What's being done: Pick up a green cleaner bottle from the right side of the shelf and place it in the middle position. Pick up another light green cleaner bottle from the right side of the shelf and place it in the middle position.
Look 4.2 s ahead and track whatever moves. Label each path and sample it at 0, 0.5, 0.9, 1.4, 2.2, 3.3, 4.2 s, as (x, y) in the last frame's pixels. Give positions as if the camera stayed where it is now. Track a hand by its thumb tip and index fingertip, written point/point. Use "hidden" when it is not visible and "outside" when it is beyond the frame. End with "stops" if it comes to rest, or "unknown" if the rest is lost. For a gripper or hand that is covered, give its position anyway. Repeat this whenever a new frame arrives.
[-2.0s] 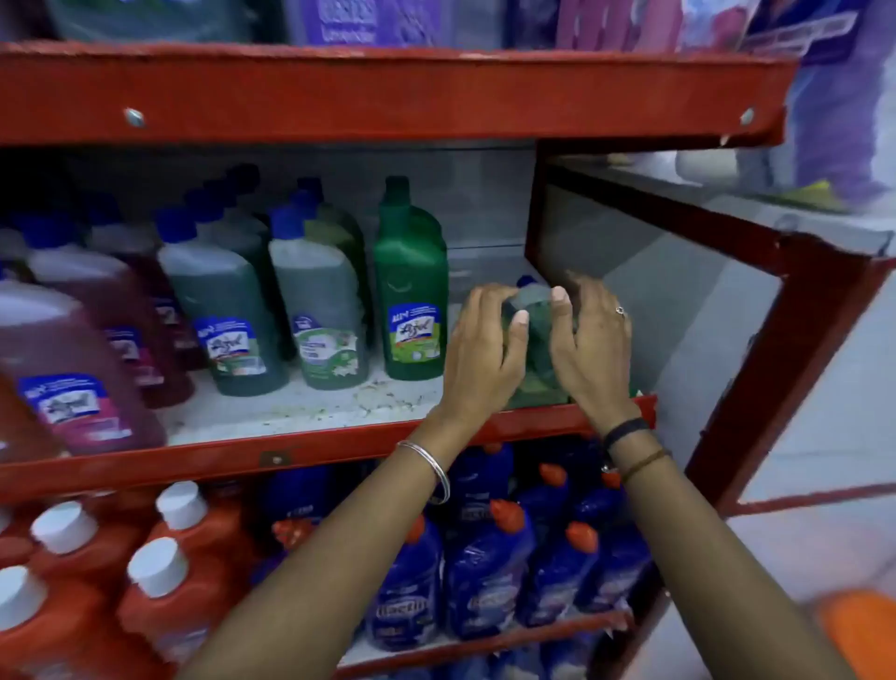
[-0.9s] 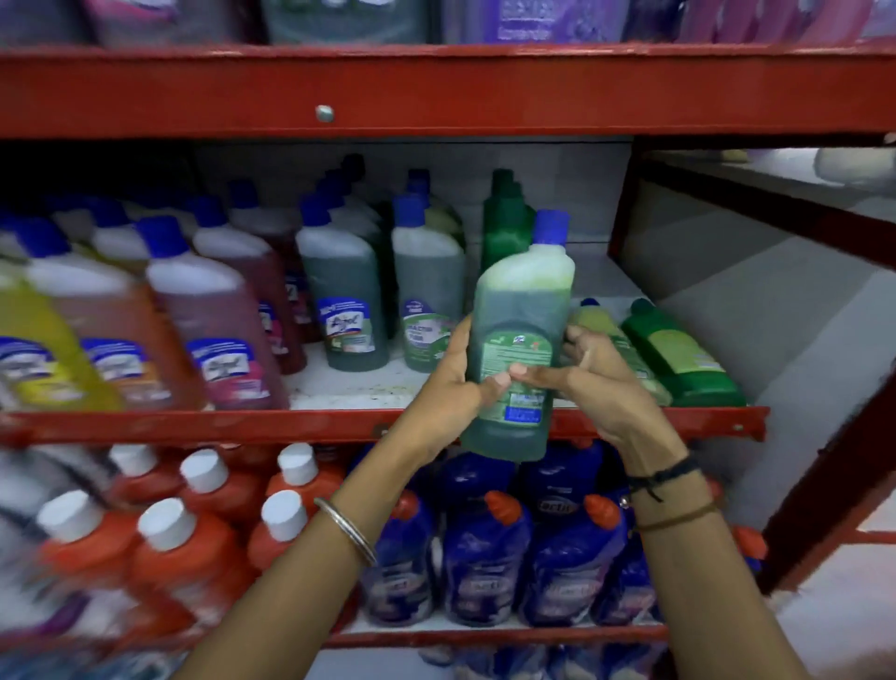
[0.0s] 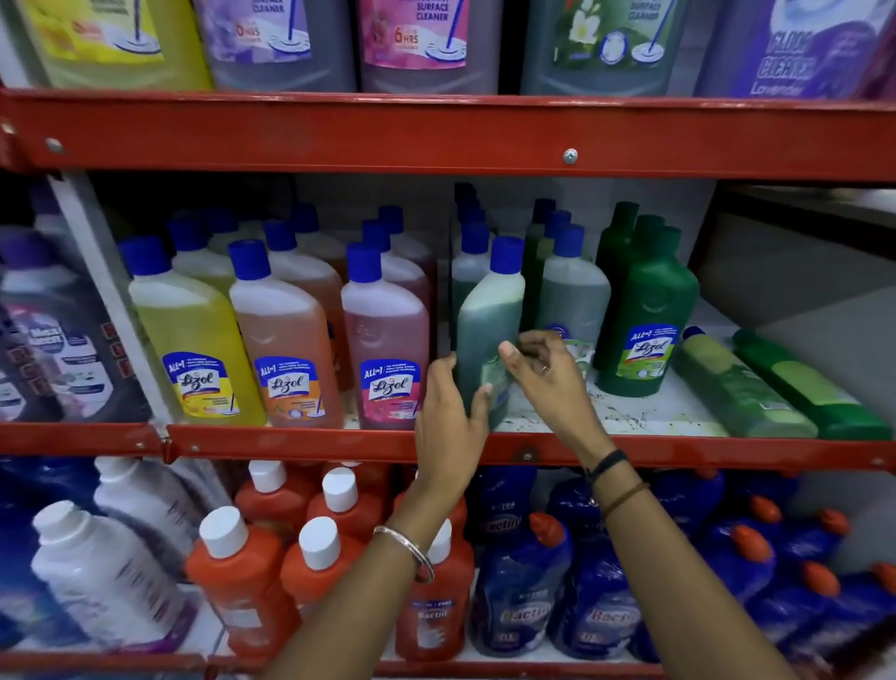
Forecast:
light green Bactin bottle with blue cap: (738, 386) (738, 386) (738, 386) (738, 386) (744, 364) (602, 333) (581, 338)
left hand: (482, 382)/(457, 357) (479, 409)/(451, 345) (477, 415)/(436, 340) (683, 366)/(692, 321) (763, 362)/(741, 368) (584, 401)/(568, 350) (568, 399)/(544, 334)
right hand: (498, 347)/(512, 339) (501, 354)/(500, 336) (501, 359)/(497, 342) (727, 350)/(725, 346) (758, 366)/(755, 388) (581, 370)/(596, 346) (605, 346)/(595, 331)

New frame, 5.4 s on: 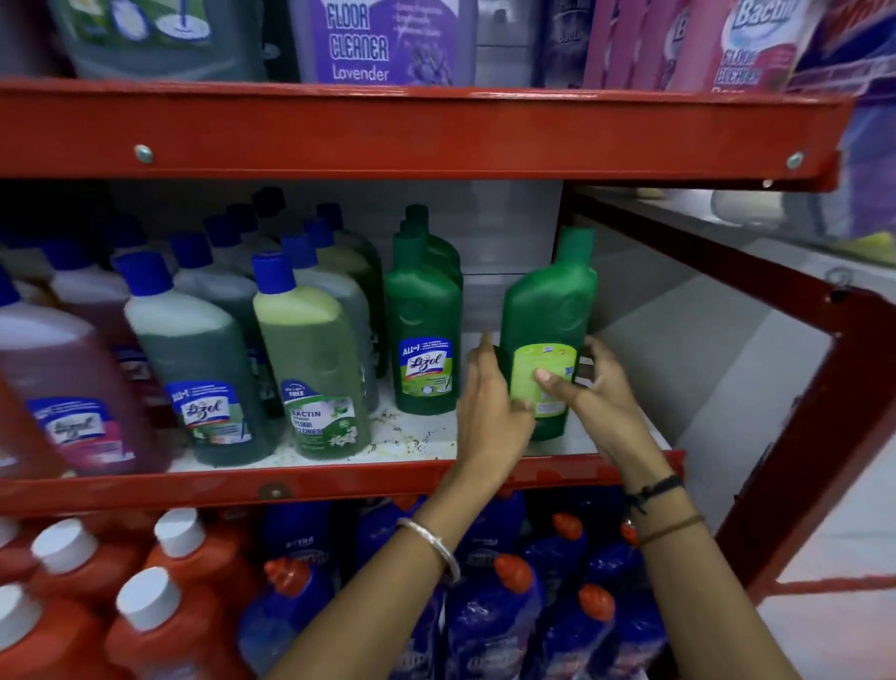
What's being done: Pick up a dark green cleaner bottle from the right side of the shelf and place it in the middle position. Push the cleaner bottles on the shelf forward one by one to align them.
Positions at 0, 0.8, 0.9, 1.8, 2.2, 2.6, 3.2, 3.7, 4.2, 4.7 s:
dark green Lizol bottle with green cap: (546, 336) (434, 351) (433, 351) (436, 358) (437, 362) (441, 369) stops
left hand: (526, 402)/(484, 325) (418, 425)/(393, 402) (410, 422)/(397, 407) (393, 441)/(384, 356) (392, 465)/(380, 369) (270, 415)/(262, 362) (231, 437)/(236, 371) (104, 413)/(125, 361) (32, 449)/(105, 375) outside
right hand: (535, 373)/(555, 340) (388, 380)/(445, 360) (382, 379)/(439, 356) (463, 373)/(446, 369) (465, 382)/(445, 388) (308, 451)/(352, 392) (317, 401)/(357, 369) (138, 434)/(246, 382) (139, 418)/(248, 382) outside/(100, 410)

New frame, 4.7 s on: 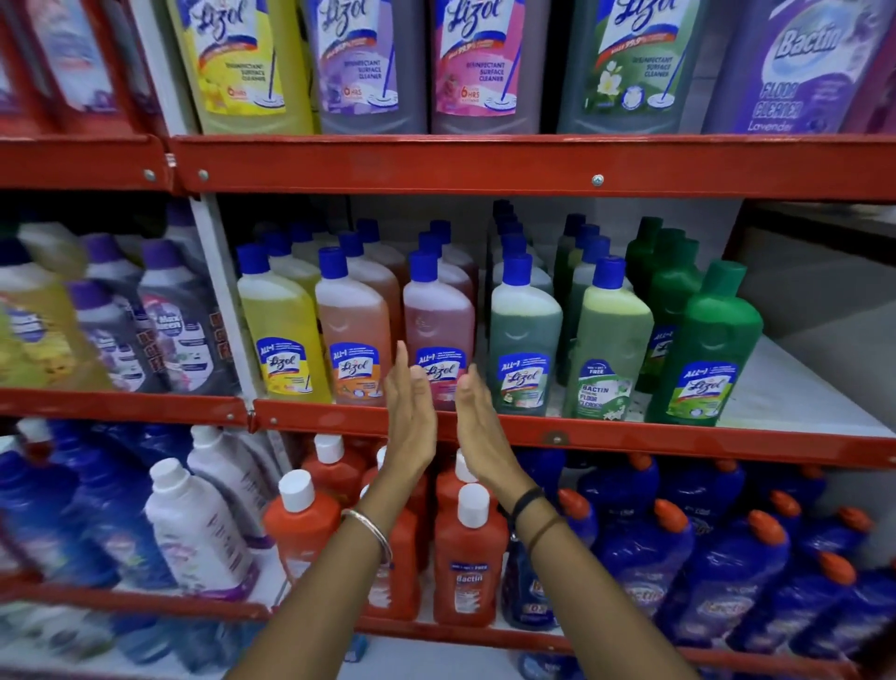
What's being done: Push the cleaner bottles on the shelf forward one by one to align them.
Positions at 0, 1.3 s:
left hand: (418, 365)/(401, 339) (241, 355)/(266, 356)
right hand: (461, 375)/(468, 359) (282, 372)/(313, 358)

